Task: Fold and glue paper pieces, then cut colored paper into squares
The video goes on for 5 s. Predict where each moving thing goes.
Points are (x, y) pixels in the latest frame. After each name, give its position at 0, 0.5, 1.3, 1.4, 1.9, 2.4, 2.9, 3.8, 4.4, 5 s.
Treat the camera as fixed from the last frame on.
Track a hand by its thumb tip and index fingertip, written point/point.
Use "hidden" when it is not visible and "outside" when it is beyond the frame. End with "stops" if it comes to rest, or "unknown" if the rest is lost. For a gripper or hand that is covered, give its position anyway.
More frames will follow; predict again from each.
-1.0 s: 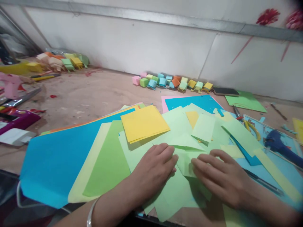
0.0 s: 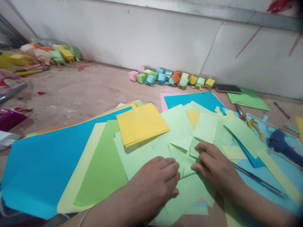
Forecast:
left hand: (178, 190)/(177, 183) (178, 189)/(177, 183) (179, 192)/(183, 178) (178, 193)/(184, 177) (177, 193)/(183, 178) (178, 194)/(183, 179) (179, 189)/(178, 182) (171, 160)/(173, 168) (171, 164)/(171, 170) (178, 155)/(174, 160)
right hand: (196, 159)/(203, 167) (193, 160)/(201, 166) (192, 158)/(200, 165) (192, 158)/(201, 165) (185, 167)/(198, 160) (203, 166)/(212, 160) (208, 170)/(201, 171) (196, 162)/(194, 168) (193, 168)/(189, 158) (194, 159)/(190, 161)

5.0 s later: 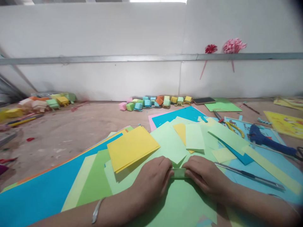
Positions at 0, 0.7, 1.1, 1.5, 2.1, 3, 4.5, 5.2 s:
light green origami paper: (178, 168) (176, 170) (179, 171) (178, 167) (177, 164) (178, 158) (178, 159) (180, 164)
left hand: (170, 169)/(168, 176) (172, 178)/(170, 164) (173, 172)/(172, 175) (170, 165)/(171, 159) (170, 165)/(166, 160) (179, 163)/(173, 155) (174, 164)/(170, 160) (171, 163)/(172, 163)
right hand: (186, 169)/(184, 174) (185, 180)/(178, 161) (183, 173)/(179, 171) (186, 165)/(185, 167) (185, 164)/(184, 157) (188, 158)/(191, 164) (186, 160)/(187, 155) (187, 161)/(185, 157)

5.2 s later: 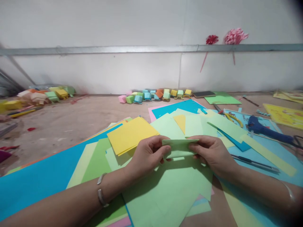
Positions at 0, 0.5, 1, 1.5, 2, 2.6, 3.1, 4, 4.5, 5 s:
light green origami paper: (179, 148) (180, 148) (181, 145) (178, 149) (179, 152) (166, 138) (168, 143) (173, 142) stops
left hand: (171, 147)/(171, 148) (168, 148)/(173, 143) (168, 146)/(171, 143) (167, 152)/(173, 146) (170, 153)/(171, 152) (166, 142)/(171, 132) (166, 146)/(172, 142) (170, 149)/(174, 150) (171, 147)/(175, 146) (172, 148)/(177, 151)
right hand: (187, 145)/(185, 143) (190, 145)/(186, 141) (196, 148)/(192, 149) (189, 149)/(184, 142) (190, 151)/(188, 156) (174, 139)/(173, 137) (181, 141)/(173, 144) (182, 139)/(181, 143) (179, 141)/(181, 140) (179, 139)/(181, 140)

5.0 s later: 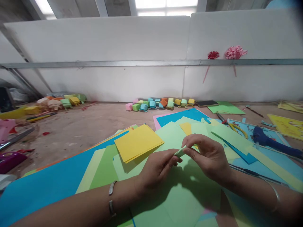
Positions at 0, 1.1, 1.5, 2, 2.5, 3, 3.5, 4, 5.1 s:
light green origami paper: (180, 152) (175, 157) (177, 170) (176, 172) (178, 152) (177, 132) (172, 146) (177, 153) (180, 150)
left hand: (178, 157)/(182, 161) (172, 152)/(169, 159) (179, 156)/(171, 161) (176, 147)/(167, 157) (175, 152)/(172, 154) (174, 146)/(163, 130) (174, 149)/(178, 152) (171, 157)/(179, 157) (177, 158)/(179, 171)
right hand: (185, 149)/(187, 150) (179, 153)/(179, 153) (177, 153)/(182, 160) (176, 155)/(185, 163) (184, 145)/(184, 147) (185, 136)/(185, 138) (188, 142)/(185, 142) (189, 151)/(184, 156) (184, 144)/(188, 150)

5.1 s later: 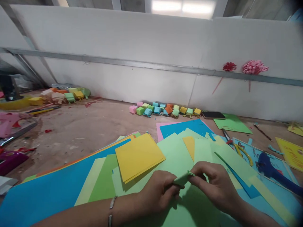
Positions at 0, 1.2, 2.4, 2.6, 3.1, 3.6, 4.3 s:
light green origami paper: (183, 179) (179, 181) (181, 176) (178, 178) (176, 178) (180, 177) (180, 177)
left hand: (178, 186)/(178, 201) (181, 195)/(182, 201) (170, 182)/(169, 185) (167, 183)/(164, 189) (168, 182)/(168, 191) stops
right hand: (188, 175)/(191, 184) (192, 175)/(193, 186) (187, 167)/(188, 168) (187, 171)/(188, 177) (186, 187)/(175, 174) (203, 185)/(188, 168) (204, 196)/(189, 176)

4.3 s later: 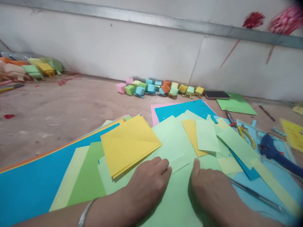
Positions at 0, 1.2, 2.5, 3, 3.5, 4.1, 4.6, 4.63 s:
light green origami paper: (178, 164) (170, 167) (179, 169) stops
left hand: (165, 169)/(164, 178) (164, 164)/(170, 166) (165, 170)/(166, 179) (170, 194)/(167, 181) (171, 189)/(168, 180) (173, 170)/(169, 176) (172, 164)/(170, 164) (171, 164)/(170, 163)
right hand: (202, 182)/(188, 162) (182, 174)/(175, 175) (196, 175)/(190, 182) (188, 185)/(179, 170) (179, 191)/(178, 170) (188, 176)/(186, 181) (187, 167)/(190, 175) (187, 167)/(190, 175)

